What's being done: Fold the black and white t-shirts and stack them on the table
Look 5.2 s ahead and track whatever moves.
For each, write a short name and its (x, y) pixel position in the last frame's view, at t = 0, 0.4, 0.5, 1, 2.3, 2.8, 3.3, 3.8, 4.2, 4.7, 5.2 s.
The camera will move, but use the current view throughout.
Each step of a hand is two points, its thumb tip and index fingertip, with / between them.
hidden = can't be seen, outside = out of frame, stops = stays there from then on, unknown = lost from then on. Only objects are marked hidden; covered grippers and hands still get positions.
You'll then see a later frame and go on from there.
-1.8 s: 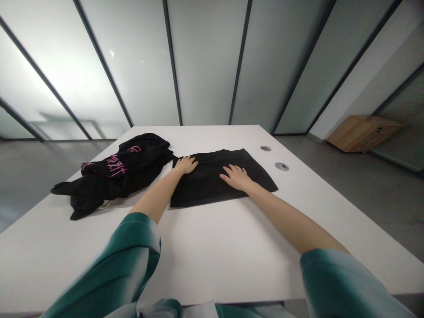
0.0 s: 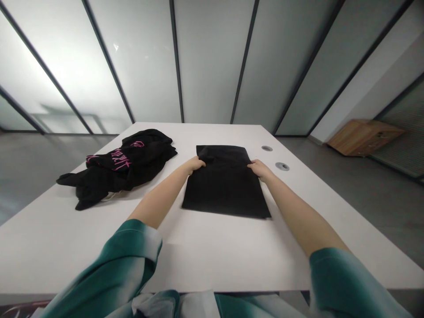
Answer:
plain black t-shirt: (224, 179) (223, 179) (223, 178) (224, 172) (218, 168) (218, 179) (218, 176) (217, 176) (216, 178) (207, 167) (214, 168)
left hand: (205, 166)/(206, 163) (205, 162)/(202, 157) (204, 160)/(199, 151) (204, 155)/(206, 150) (196, 163)/(195, 163) (191, 167)/(182, 158) (189, 158)/(187, 151) (212, 184)/(205, 170) (203, 179)/(200, 172) (205, 177)/(198, 176) (208, 191)/(210, 179)
right hand: (247, 167)/(243, 166) (247, 167)/(246, 158) (248, 167)/(243, 161) (251, 157)/(244, 152) (242, 165)/(245, 162) (240, 168)/(245, 162) (242, 164)/(240, 160) (228, 180)/(231, 170) (229, 181)/(231, 171) (230, 178)/(228, 170) (224, 188)/(223, 177)

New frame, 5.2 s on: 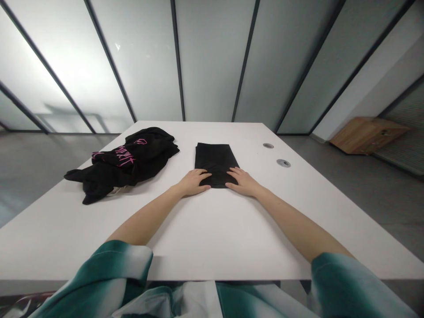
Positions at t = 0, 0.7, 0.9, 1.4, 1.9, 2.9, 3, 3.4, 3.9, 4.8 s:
plain black t-shirt: (215, 164) (213, 164) (214, 166) (217, 169) (215, 167) (221, 165) (221, 169) (222, 167) (219, 169) (229, 164)
left hand: (210, 187)/(211, 175) (201, 170)/(202, 170) (205, 176)/(205, 176) (210, 192)/(211, 176) (212, 193)/(216, 174) (196, 156)/(194, 149) (199, 161)/(193, 150) (206, 171)/(202, 160) (207, 175)/(206, 169) (197, 167)/(196, 163)
right hand: (226, 184)/(225, 173) (229, 187)/(222, 173) (233, 184)/(223, 176) (239, 179)/(230, 172) (236, 180)/(226, 175) (240, 160)/(233, 161) unknown

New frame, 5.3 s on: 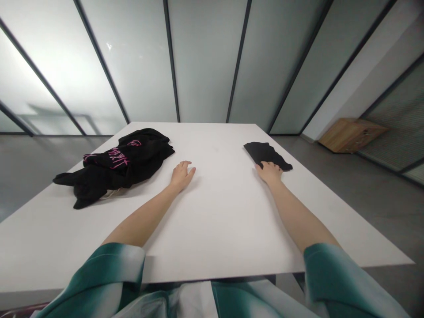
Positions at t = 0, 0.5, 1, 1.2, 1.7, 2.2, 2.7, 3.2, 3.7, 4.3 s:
black t-shirt with pink lettering: (121, 163) (121, 163) (121, 163) (121, 163) (121, 163) (121, 163) (121, 163) (121, 161) (147, 162) (150, 162)
left hand: (193, 169)/(192, 164) (193, 170)/(191, 166) (191, 176)/(191, 171) (189, 175)/(188, 168) (187, 176)/(187, 170) (187, 176)/(187, 170) (171, 164)/(171, 156) (151, 146)/(153, 148) (206, 164)/(208, 167) (181, 155)/(182, 152)
right hand: (258, 165)/(263, 162) (259, 165)/(269, 162) (224, 175)/(222, 167) (218, 178)/(218, 170) (219, 178)/(218, 171) (219, 178)/(218, 171) (218, 178)/(218, 171) (219, 178)/(218, 171) (224, 170)/(222, 164) (205, 178)/(200, 162)

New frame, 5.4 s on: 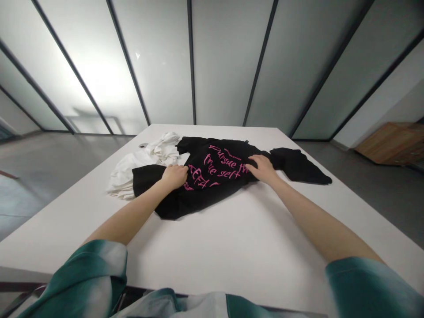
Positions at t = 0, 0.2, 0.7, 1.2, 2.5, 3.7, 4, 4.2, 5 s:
black t-shirt with pink lettering: (213, 172) (214, 172) (218, 170) (221, 171) (228, 182) (226, 187) stops
left hand: (187, 173)/(186, 173) (200, 171)/(198, 172) (190, 172)/(187, 172) (195, 187)/(190, 170) (204, 180)/(203, 170) (199, 155)/(198, 153) (192, 140)/(190, 144) (195, 143)/(192, 137) (198, 172)/(195, 165)
right hand: (247, 166)/(245, 159) (223, 187)/(220, 177) (248, 176)/(247, 176) (231, 196)/(226, 187) (250, 190)/(251, 176) (256, 161)/(258, 159) (261, 146)/(260, 148) (255, 141)/(259, 134) (263, 183)/(263, 177)

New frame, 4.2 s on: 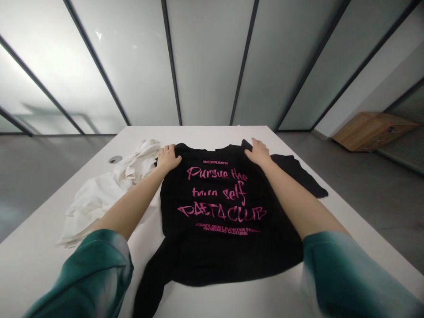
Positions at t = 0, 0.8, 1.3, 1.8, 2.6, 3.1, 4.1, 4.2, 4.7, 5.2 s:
black t-shirt with pink lettering: (219, 208) (219, 208) (219, 208) (219, 208) (220, 207) (220, 206) (217, 193) (217, 194) (217, 199) (220, 217)
left hand: (178, 157)/(175, 148) (184, 193)/(181, 182) (183, 193)/(180, 183) (181, 189)/(180, 182) (181, 190)/(179, 182) (196, 189)/(185, 179) (192, 207)/(188, 196) (188, 223)/(183, 211) (159, 252)/(161, 232) (146, 301)/(149, 288)
right hand: (246, 150)/(250, 141) (257, 200)/(256, 190) (259, 203)/(258, 193) (258, 186)/(258, 187) (292, 173)/(295, 168) (246, 203)/(250, 189) (254, 202)/(251, 193) (261, 214)/(258, 209) (289, 254)/(280, 235) (316, 282)/(303, 273)

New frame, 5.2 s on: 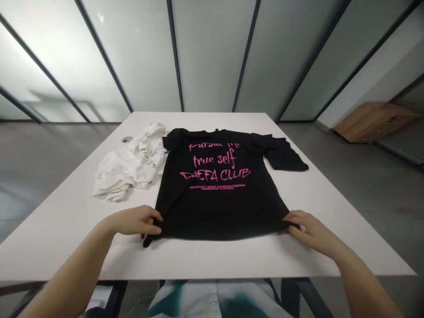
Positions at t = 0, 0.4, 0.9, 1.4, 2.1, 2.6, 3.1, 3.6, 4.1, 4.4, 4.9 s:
left hand: (162, 226)/(162, 224) (189, 173)/(184, 161) (189, 172)/(185, 163) (185, 132)/(185, 134) (188, 130)/(184, 123) (196, 159)/(193, 152) (197, 158)/(193, 152) (197, 158)/(193, 151) (197, 158)/(194, 152) (196, 157)/(193, 152) (192, 156)/(189, 155)
right hand: (285, 225)/(278, 222) (258, 184)/(257, 175) (252, 190)/(253, 182) (248, 138)/(246, 137) (247, 129)/(250, 123) (264, 143)/(270, 143) unknown

